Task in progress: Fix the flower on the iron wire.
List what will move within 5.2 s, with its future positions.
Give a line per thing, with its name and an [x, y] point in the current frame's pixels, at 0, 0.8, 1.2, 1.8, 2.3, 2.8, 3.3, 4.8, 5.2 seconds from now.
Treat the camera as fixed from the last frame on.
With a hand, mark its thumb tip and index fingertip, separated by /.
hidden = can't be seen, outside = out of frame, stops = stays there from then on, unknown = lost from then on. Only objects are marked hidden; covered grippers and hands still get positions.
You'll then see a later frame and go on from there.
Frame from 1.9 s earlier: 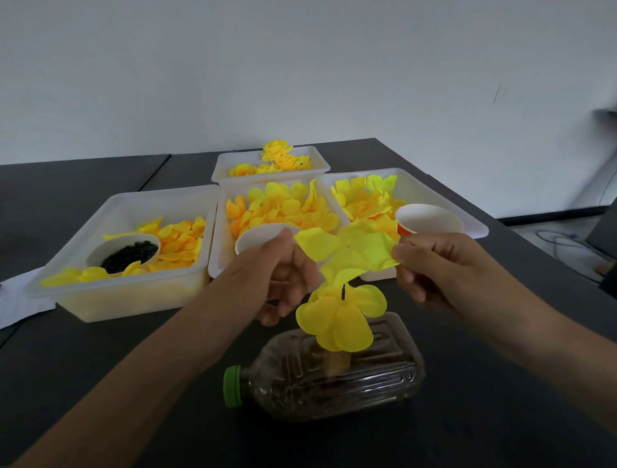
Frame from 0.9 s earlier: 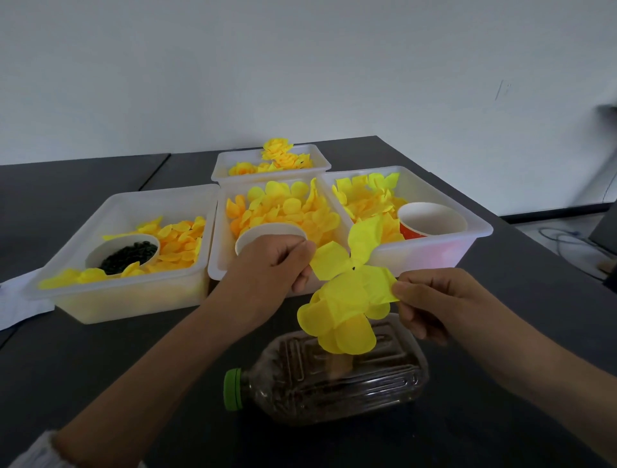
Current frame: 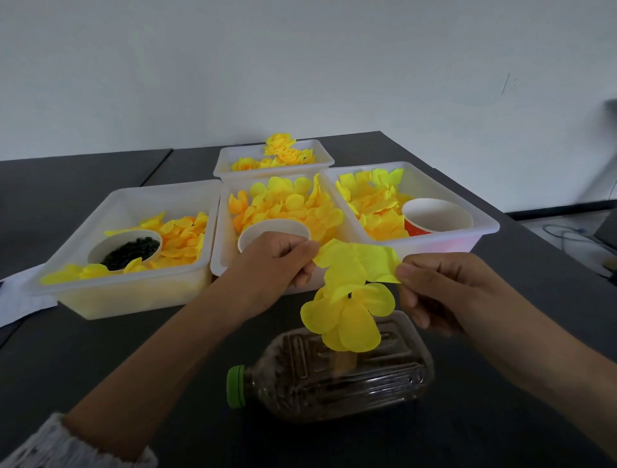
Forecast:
pointed yellow petal layer: [357, 261] [352, 306] [351, 308] [351, 308] [351, 308] [351, 308] [351, 308] [351, 308] hidden
pointed yellow petal layer: hidden hidden hidden hidden [383, 189] [340, 231] [365, 227] [353, 265] [348, 299]
left hand: [315, 239]/[305, 275] [317, 283]/[293, 315] [313, 278]/[291, 315] [285, 246]/[282, 287] [285, 220]/[289, 272] [336, 188]/[354, 230] [326, 197]/[337, 239] [309, 261]/[298, 305] [311, 298]/[297, 343]
right hand: [400, 269]/[411, 312] [383, 318]/[410, 359] [393, 303]/[425, 348] [367, 218]/[374, 227] [410, 159]/[412, 176] [323, 230]/[341, 232] [389, 195]/[419, 254] [381, 227]/[402, 262] [372, 269]/[390, 302]

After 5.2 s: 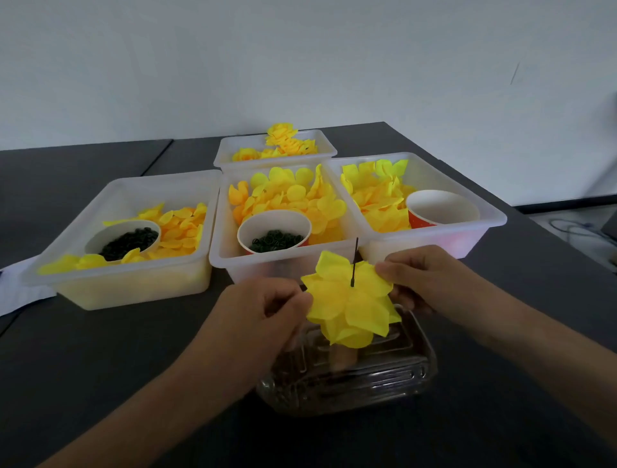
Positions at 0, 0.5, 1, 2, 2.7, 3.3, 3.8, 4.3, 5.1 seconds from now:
pointed yellow petal layer: hidden hidden hidden [400, 144] [380, 269] [363, 229] [352, 250] [358, 241] [354, 251]
left hand: [311, 292]/[296, 337] [302, 303]/[300, 343] [258, 250]/[244, 306] [274, 230]/[295, 284] [348, 230]/[364, 278] [304, 216]/[306, 279] [302, 238]/[298, 287] [307, 232]/[294, 278] [317, 234]/[311, 282]
right hand: [374, 262]/[392, 296] [371, 275]/[395, 307] [391, 207]/[404, 200] [409, 124]/[412, 126] [425, 144]/[385, 224] [392, 184]/[408, 235] [383, 232]/[401, 277] [396, 217]/[417, 263] [381, 231]/[400, 272]

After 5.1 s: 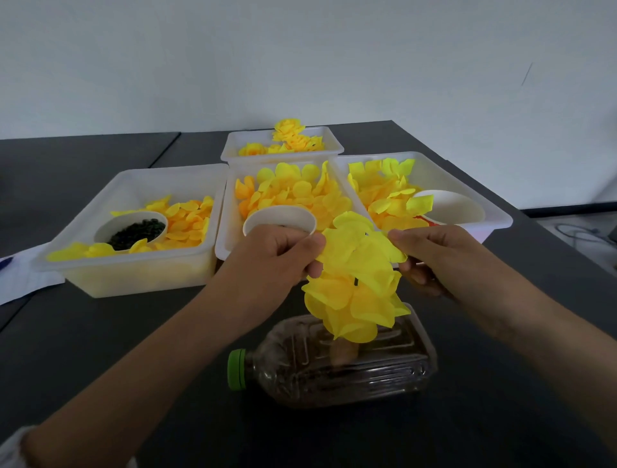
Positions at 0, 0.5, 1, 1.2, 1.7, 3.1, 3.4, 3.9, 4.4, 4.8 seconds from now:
pointed yellow petal layer: [359, 247] [356, 265] [353, 292] [352, 295] [371, 298] stops
green plastic calyx: hidden hidden hidden hidden hidden [380, 196] [354, 239] [361, 238] [355, 268] [351, 278]
left hand: [322, 229]/[315, 276] [316, 247]/[305, 294] [317, 284]/[302, 323] [318, 283]/[306, 317] [384, 324]/[388, 272] [370, 349]/[376, 284] [370, 348]/[375, 281] [369, 347]/[373, 286] [367, 347]/[373, 285] [365, 350]/[381, 279]
right hand: [386, 228]/[403, 269] [390, 243]/[412, 290] [376, 284]/[391, 320] [378, 287]/[398, 323] [439, 189]/[433, 200] [394, 182]/[392, 191] [372, 225]/[376, 236] [375, 231]/[386, 243] [365, 268]/[370, 262] [339, 272]/[354, 277]

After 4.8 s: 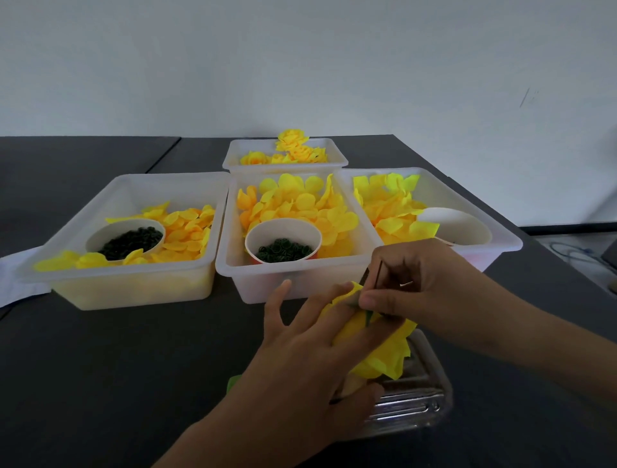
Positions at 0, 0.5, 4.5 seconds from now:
yellow fabric flower head: [382, 347] [362, 342] [396, 351]
pointed yellow petal layer: [383, 338] [360, 330] hidden
green plastic calyx: [366, 305] [366, 318] hidden
left hand: [379, 385]/[396, 307] [312, 329]/[338, 280] unknown
right hand: [353, 298]/[369, 305] [348, 308]/[365, 313] [544, 367]/[571, 339]

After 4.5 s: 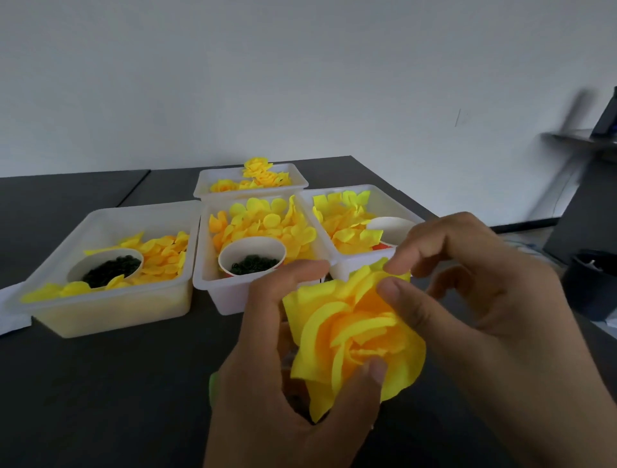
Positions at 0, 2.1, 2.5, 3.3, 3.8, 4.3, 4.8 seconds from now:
yellow fabric flower head: [353, 338] [287, 180] stops
small dark green plastic piece: hidden hidden hidden hidden hidden [112, 241] [242, 219]
right hand: [373, 290]/[388, 276] [312, 166]/[308, 164] [416, 251]/[401, 243] [413, 285]/[401, 277] [417, 285]/[403, 280] stops

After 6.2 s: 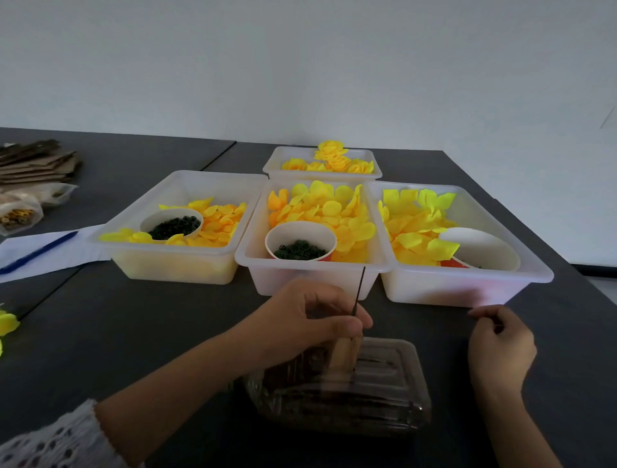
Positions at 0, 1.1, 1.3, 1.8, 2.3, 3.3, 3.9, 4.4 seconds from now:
rounded yellow petal layer: hidden hidden [228, 215] [210, 183] [344, 210] [358, 282] [362, 330] [354, 337]
left hand: [360, 321]/[372, 318] [217, 229]/[223, 231] [225, 225]/[220, 219] [208, 172]/[205, 176] [341, 200]/[346, 191] [371, 271]/[375, 251] [373, 294]/[379, 329] [369, 301]/[385, 306]

